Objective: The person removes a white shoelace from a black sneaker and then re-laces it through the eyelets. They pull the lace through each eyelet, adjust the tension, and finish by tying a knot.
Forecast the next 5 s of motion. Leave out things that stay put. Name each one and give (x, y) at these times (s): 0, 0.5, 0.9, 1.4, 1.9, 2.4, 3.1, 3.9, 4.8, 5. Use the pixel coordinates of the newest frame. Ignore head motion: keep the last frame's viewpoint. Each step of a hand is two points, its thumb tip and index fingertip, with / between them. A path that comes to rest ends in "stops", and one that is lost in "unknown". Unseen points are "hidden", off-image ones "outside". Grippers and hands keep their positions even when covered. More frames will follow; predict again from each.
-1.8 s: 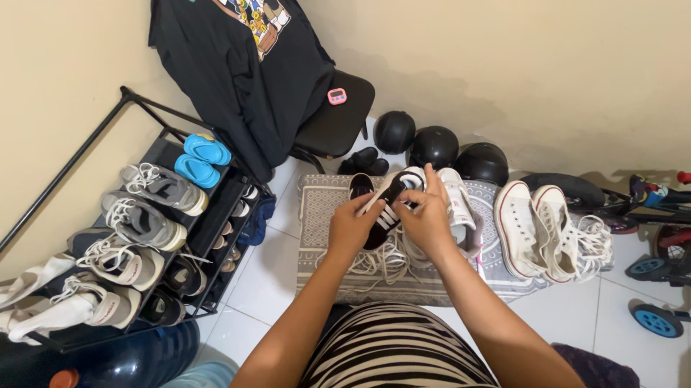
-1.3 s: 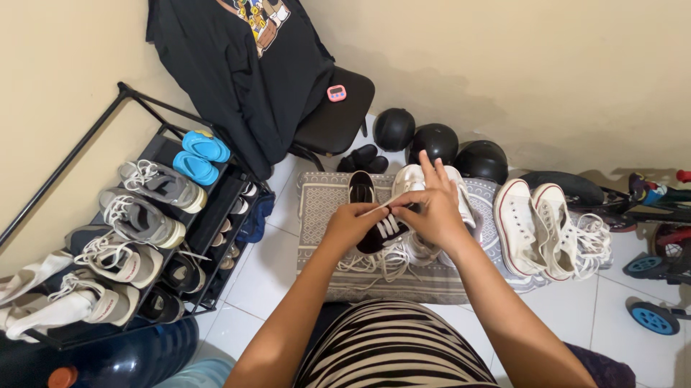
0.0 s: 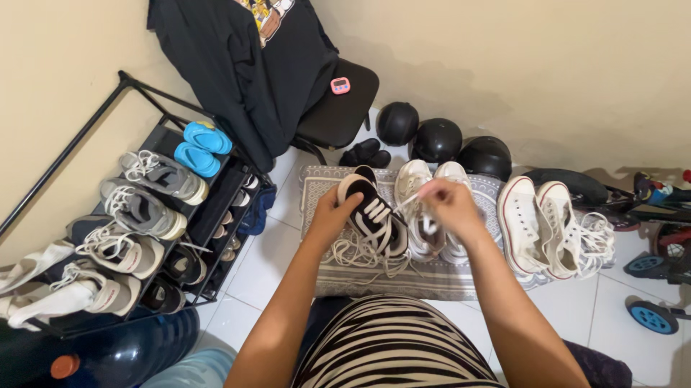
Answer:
white shoelace: (387, 213) (369, 214) (373, 217) (372, 219) (383, 215) (379, 212) (370, 214) stops
left hand: (359, 196)/(360, 189) (349, 189)/(352, 186) (352, 194)/(354, 187) (352, 196)/(354, 192) (348, 194)/(349, 188) stops
right hand: (422, 195)/(417, 197) (401, 220)/(387, 202) (395, 216)/(386, 210) (393, 221)/(384, 209) (419, 212)/(410, 203) (413, 208)/(409, 204) (393, 215)/(386, 206) (392, 219)/(384, 210) (393, 216)/(385, 208) (395, 213)/(394, 208)

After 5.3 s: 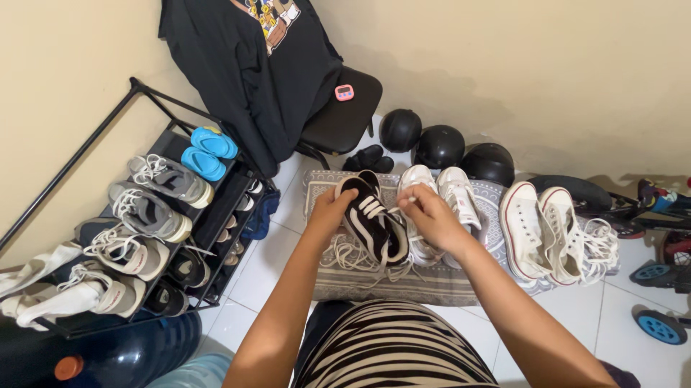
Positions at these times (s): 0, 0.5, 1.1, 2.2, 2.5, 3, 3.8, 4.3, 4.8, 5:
white shoelace: (379, 210) (376, 209) (382, 207) (380, 216) (387, 223) (377, 209) (380, 209) (380, 211) (388, 215) (380, 207)
left hand: (353, 191)/(357, 192) (352, 195)/(356, 198) (362, 189)/(361, 181) (361, 194)/(364, 195) (371, 198)/(371, 190) (355, 190)/(358, 191) (356, 188)/(358, 193) (355, 191)/(360, 190) (371, 194)/(364, 177) (351, 183)/(357, 189)
right hand: (400, 206)/(399, 203) (395, 219)/(386, 210) (396, 211)/(394, 208) (399, 224)/(398, 219) (403, 225)/(403, 229) (394, 223)/(384, 212) (396, 225)/(388, 214) (397, 218)/(393, 212) (407, 216)/(408, 224) (402, 213)/(401, 217)

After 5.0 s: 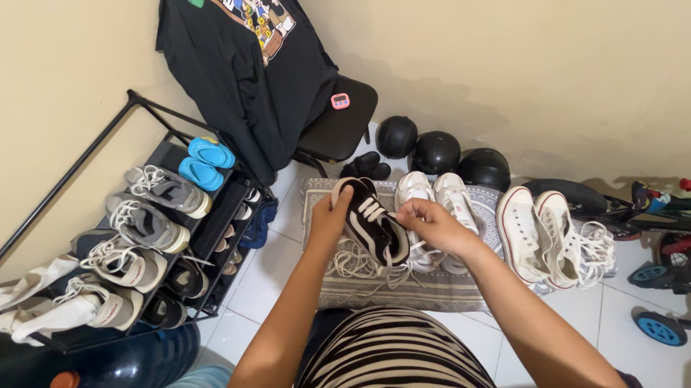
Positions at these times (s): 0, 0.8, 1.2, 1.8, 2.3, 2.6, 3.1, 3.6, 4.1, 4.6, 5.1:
black sneaker with white stripe: (371, 221) (365, 221) (370, 210) (369, 196) (368, 203) (372, 214) (364, 203) (365, 202) stops
white shoelace: (377, 212) (369, 206) (377, 200) (373, 190) (374, 196) (377, 201) (371, 195) (375, 197) stops
left hand: (348, 189)/(354, 195) (336, 187)/(365, 195) (357, 187)/(336, 186) (377, 207)/(372, 204) (372, 202)/(369, 195) (376, 208)/(372, 203) (366, 205)/(361, 187) (373, 210)/(358, 183) (389, 215)/(356, 184) (380, 212)/(354, 179) (376, 217)/(357, 186)
right hand: (399, 218)/(398, 222) (381, 223)/(388, 207) (390, 213)/(394, 213) (382, 208)/(387, 208) (381, 214)/(385, 216) (383, 217)/(386, 215) (392, 206)/(389, 197) (392, 214)/(392, 212) (398, 212)/(396, 218) (389, 222)/(397, 208) (394, 216)/(397, 198)

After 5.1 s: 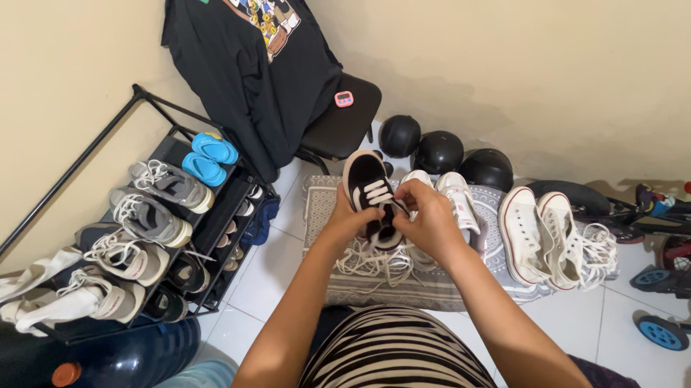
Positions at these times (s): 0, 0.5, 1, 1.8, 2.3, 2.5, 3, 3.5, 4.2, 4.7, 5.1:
black sneaker with white stripe: (374, 199) (369, 208) (354, 185) (373, 207) (337, 199) (321, 200) (352, 216) (366, 211) (398, 233) (407, 248) (405, 253)
white shoelace: (380, 194) (378, 210) (369, 186) (376, 209) (374, 202) (372, 198) (388, 213) (397, 215) (410, 203) (418, 210) (423, 207)
left hand: (379, 213)/(360, 182) (366, 200)/(355, 193) (342, 183)/(336, 179) (366, 196)/(359, 193) (331, 189)/(332, 192) (310, 188)/(319, 194) (343, 202)/(353, 208) (357, 196)/(370, 201) (369, 211)/(361, 209) (416, 221)/(415, 217) (425, 224)/(420, 189)
right hand: (397, 212)/(400, 195) (401, 213)/(397, 204) (384, 217)/(383, 211) (388, 212)/(394, 207) (410, 221)/(406, 215) (426, 210)/(424, 205) (438, 205)/(427, 212) (441, 224)/(439, 218) (430, 209)/(429, 200) (429, 206)/(428, 195) (435, 211)/(434, 199)

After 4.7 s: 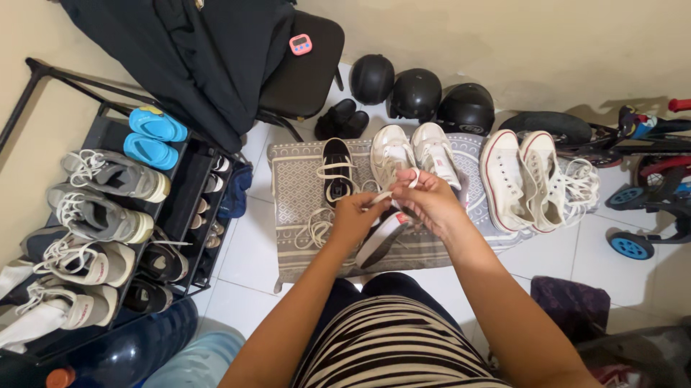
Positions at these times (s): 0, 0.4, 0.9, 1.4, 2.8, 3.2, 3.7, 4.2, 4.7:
black sneaker with white stripe: (380, 237) (377, 246) (370, 241) (362, 220) (344, 221) (322, 221) (331, 213) (340, 217) (344, 215)
white shoelace: (389, 194) (395, 189) (399, 186) (378, 201) (357, 210) (360, 203) (339, 205) (346, 218) (347, 219)
left hand: (388, 206)/(387, 201) (396, 214)/(388, 174) (378, 232)/(357, 196) (371, 238)/(349, 197) (351, 224)/(340, 195) (330, 225)/(315, 192) (337, 221)/(324, 182) (352, 226)/(325, 184) (352, 216)/(324, 181)
right hand: (401, 189)/(400, 176) (408, 193)/(406, 179) (426, 189)/(426, 183) (393, 210)/(390, 199) (363, 221)/(370, 218) (394, 203)/(405, 198) (356, 211)/(356, 199) (346, 213)/(351, 211) (346, 214)/(354, 221)

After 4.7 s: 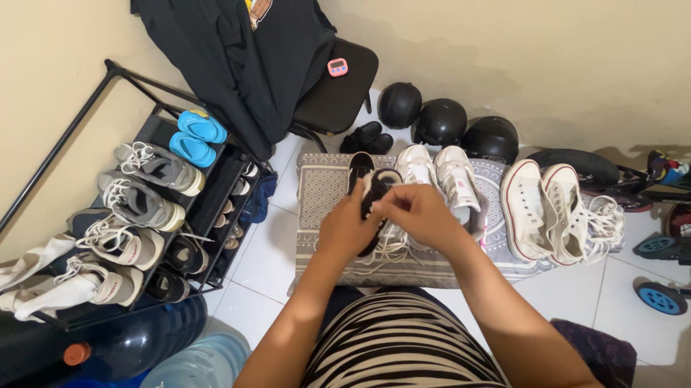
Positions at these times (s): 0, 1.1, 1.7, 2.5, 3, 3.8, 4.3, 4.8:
black sneaker with white stripe: (374, 210) (375, 200) (333, 194) (354, 197) (358, 197) (355, 208) (360, 203) (365, 202)
white shoelace: (378, 211) (379, 201) (375, 187) (382, 192) (385, 207) (362, 211) (367, 208) (372, 207)
left hand: (381, 211)/(357, 177) (388, 213)/(356, 175) (325, 183)/(318, 176) (357, 189)/(355, 186) (366, 194)/(350, 175) (353, 207)/(348, 188) (360, 205)/(350, 178) (360, 201)/(353, 176)
right hand: (378, 206)/(384, 215) (389, 207)/(388, 207) (434, 198)/(428, 189) (433, 187)/(426, 181) (439, 218)/(437, 212) (396, 204)/(396, 205) (410, 192)/(404, 193) (394, 199)/(391, 202)

